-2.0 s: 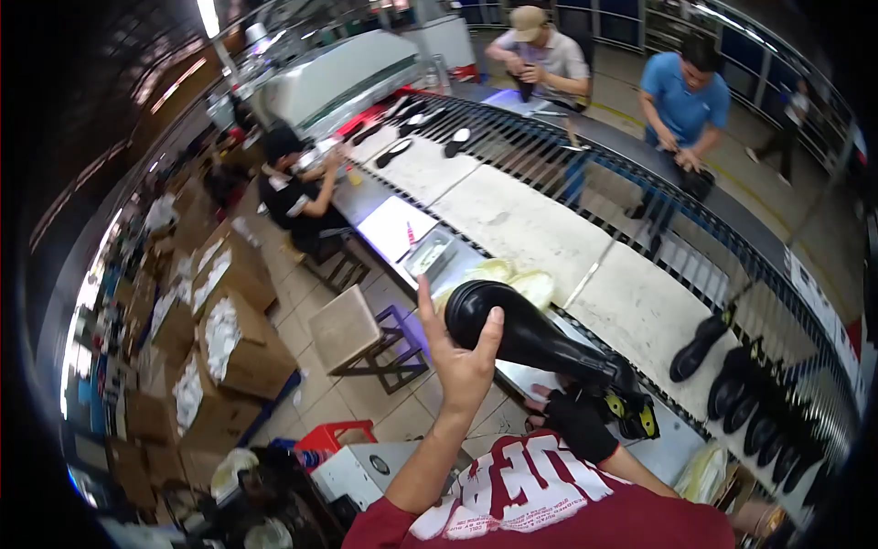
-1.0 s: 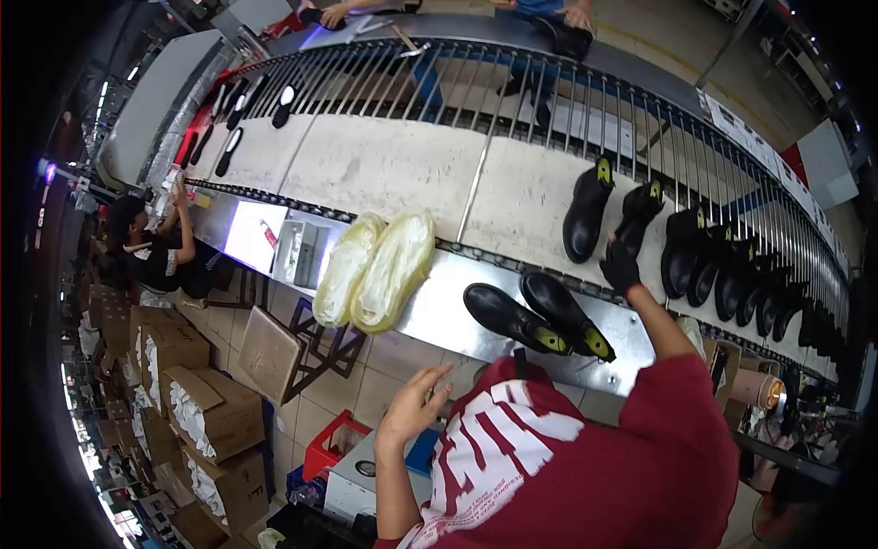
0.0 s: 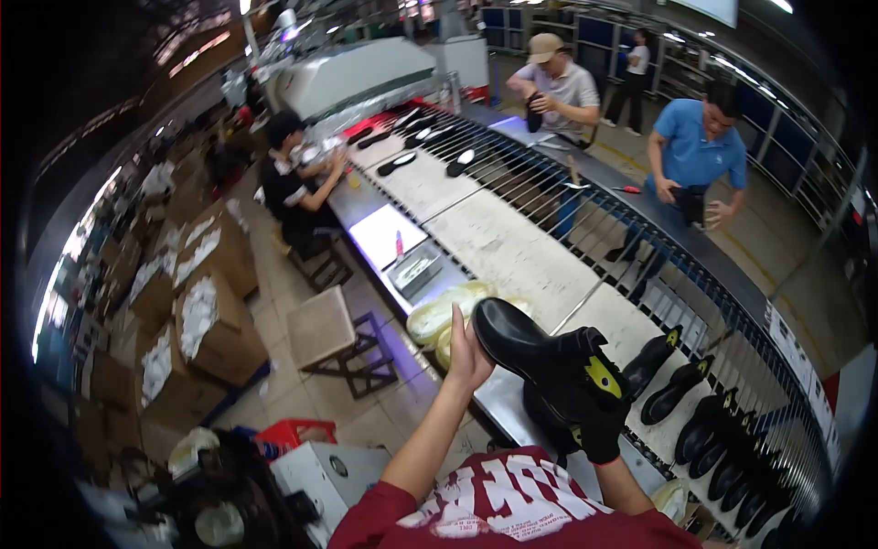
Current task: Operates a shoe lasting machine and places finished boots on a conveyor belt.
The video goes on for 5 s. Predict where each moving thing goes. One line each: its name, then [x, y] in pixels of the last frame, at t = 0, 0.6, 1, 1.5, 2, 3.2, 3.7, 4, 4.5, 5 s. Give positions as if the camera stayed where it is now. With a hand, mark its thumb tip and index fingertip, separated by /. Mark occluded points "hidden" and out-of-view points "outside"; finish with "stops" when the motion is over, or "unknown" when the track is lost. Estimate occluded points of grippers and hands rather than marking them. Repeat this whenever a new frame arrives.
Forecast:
black ankle boot: [549, 357] [282, 440] [196, 506] [201, 515] [203, 519] [194, 505] [180, 478] hidden hidden hidden
left hand: [456, 309]/[499, 304] [332, 522]/[346, 487] outside outside outside outside outside unknown
right hand: [579, 392]/[594, 374] [292, 414]/[282, 403] [182, 488]/[178, 483] [204, 520]/[203, 506] [206, 525]/[205, 509] [199, 512]/[197, 496] [177, 478]/[171, 467] unknown

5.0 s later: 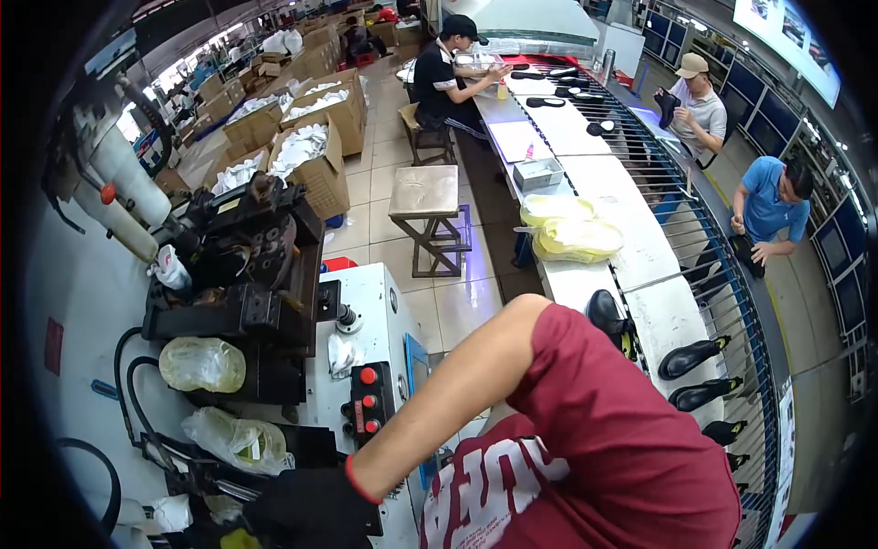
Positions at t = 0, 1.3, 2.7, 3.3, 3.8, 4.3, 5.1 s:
black ankle boot: [240, 528] [665, 328] hidden hidden hidden hidden hidden
black ankle boot: [609, 323] [609, 323] [435, 265] outside [241, 528] [249, 527] [228, 539]
left hand: outside [510, 334]/[505, 333] [472, 322]/[467, 299] outside [236, 515]/[238, 528] [259, 520]/[257, 537] [230, 523]/[242, 543]
right hand: [304, 546]/[268, 520] [676, 308]/[682, 321] [484, 318]/[461, 297] [426, 320]/[412, 320] [393, 372]/[381, 376] [389, 452]/[371, 454] [433, 459]/[433, 450]

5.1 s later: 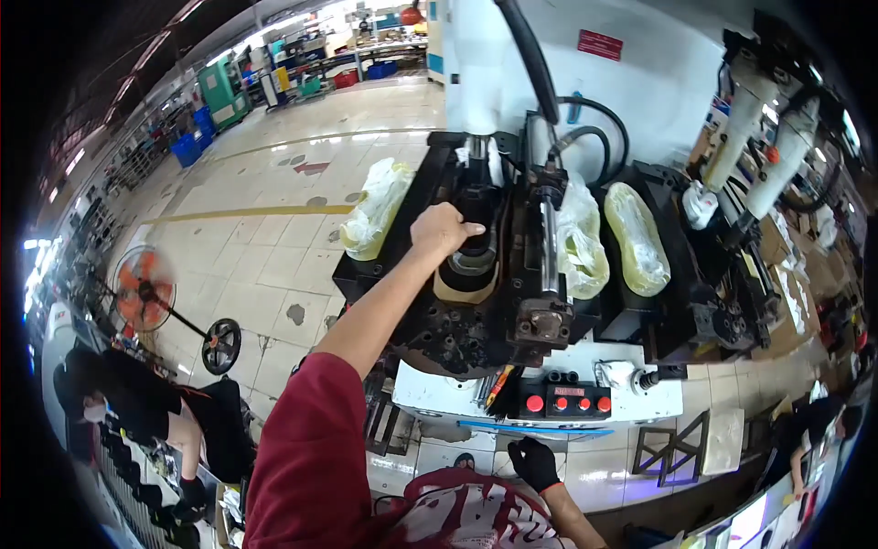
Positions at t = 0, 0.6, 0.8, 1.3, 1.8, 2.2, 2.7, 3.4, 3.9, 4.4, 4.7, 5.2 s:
black ankle boot: hidden hidden hidden hidden hidden hidden [722, 279] [722, 279] [694, 269] [723, 295] [768, 392] [780, 533]
black ankle boot: [473, 226] hidden hidden hidden hidden hidden hidden [476, 203] [476, 203] [476, 203] hidden hidden
left hand: [483, 231]/[456, 235] [598, 418]/[579, 432] [566, 490]/[556, 489] [580, 453]/[570, 452] [593, 520]/[587, 514] [582, 459]/[577, 452] [589, 472]/[589, 460] [687, 322]/[693, 300] [687, 336]/[671, 327] [690, 339]/[687, 323] [766, 371]/[764, 315] [784, 489]/[789, 479]
right hand: [509, 448]/[515, 448] [580, 539]/[573, 542] outside outside outside outside [663, 498]/[672, 486] [701, 321]/[716, 303] [682, 284]/[687, 280] [736, 303]/[731, 298] [707, 462]/[731, 447] outside

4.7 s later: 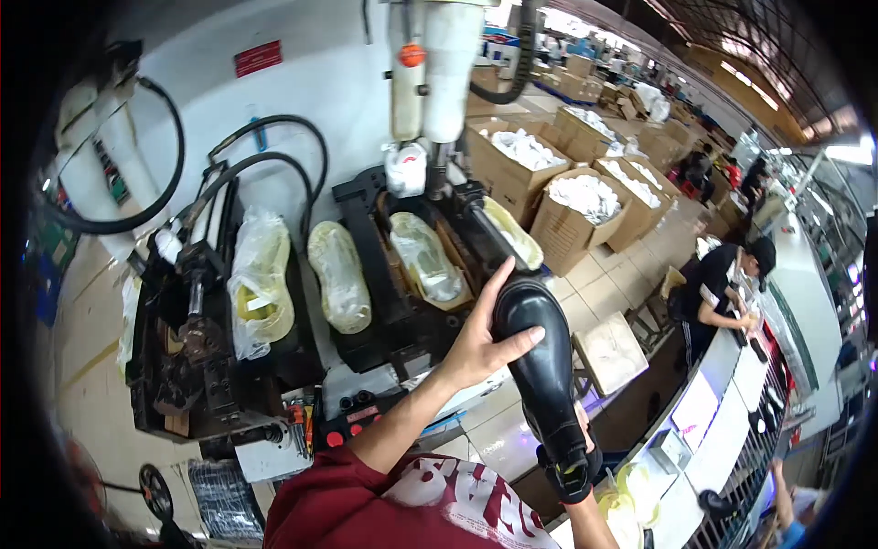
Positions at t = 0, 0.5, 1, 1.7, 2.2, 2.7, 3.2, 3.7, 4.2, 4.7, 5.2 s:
black ankle boot: [542, 371] [703, 486] [689, 531] outside outside outside outside outside outside hidden hidden
left hand: [540, 334]/[511, 260] [689, 416]/[693, 398] [689, 462]/[690, 459] outside [502, 470]/[503, 462] [453, 469]/[448, 467] [486, 456]/[482, 459] [533, 463]/[531, 459] [496, 465]/[492, 463] [519, 446]/[519, 442] [476, 331]/[483, 317]
right hand: [544, 437]/[566, 413] [650, 528]/[676, 519] outside outside outside outside outside outside outside [588, 449]/[593, 440] [553, 314]/[557, 292]

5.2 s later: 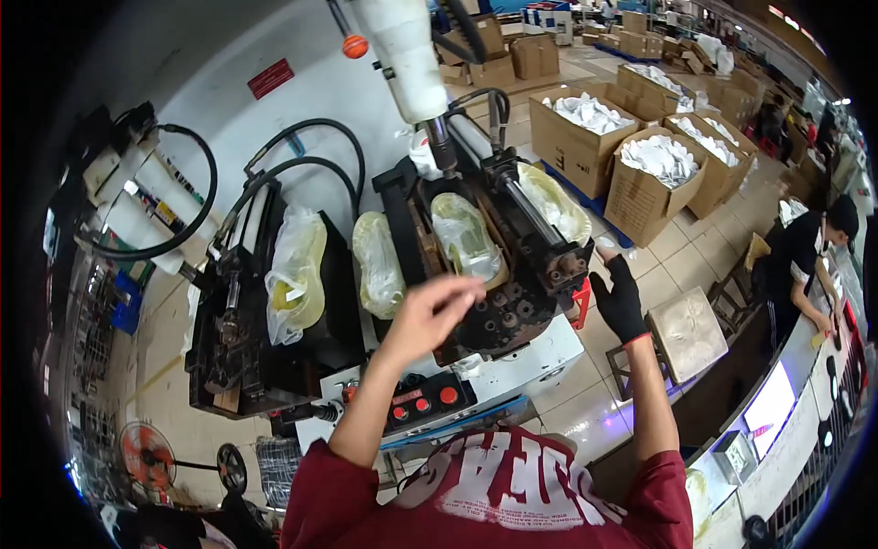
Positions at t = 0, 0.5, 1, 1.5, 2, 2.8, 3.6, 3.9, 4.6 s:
plastic-wrapped yellow sole mold: [465, 237] [456, 236] [457, 235] [441, 271] [338, 280] [330, 211] [486, 191] [523, 161] [545, 156]
plastic-wrapped yellow sole mold: [553, 203] [551, 200] [579, 195] [533, 204] [439, 215] [441, 209] [428, 217] stops
left hand: [470, 299]/[480, 281] [483, 286]/[483, 279] [479, 282]/[472, 272] [452, 298]/[413, 297] [379, 357]/[336, 370] [358, 295]/[315, 313] [503, 305]/[515, 271] [550, 261]/[553, 233] [429, 246]/[430, 241]
right hand: [596, 280]/[598, 251] [574, 238]/[578, 225] [640, 246]/[639, 231] [589, 255]/[583, 221] [463, 257]/[466, 248] [449, 254]/[452, 250] [543, 268]/[544, 214] [571, 234]/[573, 189] [579, 164]/[563, 166]

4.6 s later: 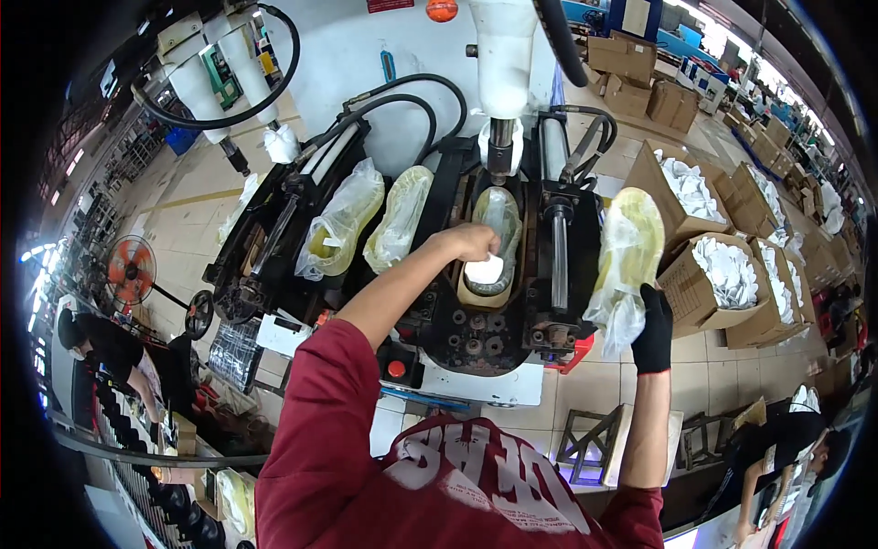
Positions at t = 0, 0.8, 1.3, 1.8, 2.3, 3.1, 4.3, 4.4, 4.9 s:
black ankle boot: hidden hidden [262, 210] [301, 205] [238, 222] outside outside stops
plastic-wrapped yellow sole mold: [624, 264] [607, 257] stops
small white pad: [484, 269] hidden hidden hidden hidden hidden hidden hidden [513, 267]
left hand: [485, 262]/[489, 257] [517, 271]/[513, 268] [258, 255]/[264, 238] [290, 255]/[308, 243] [225, 244]/[244, 239] [412, 519]/[408, 532] [406, 427]/[410, 424] [402, 434]/[406, 432] [392, 441]/[392, 437]
right hand: [648, 286]/[636, 274] [663, 241]/[663, 234] [312, 251]/[316, 213] [292, 190]/[321, 173] [250, 205]/[274, 198] outside outside outside outside

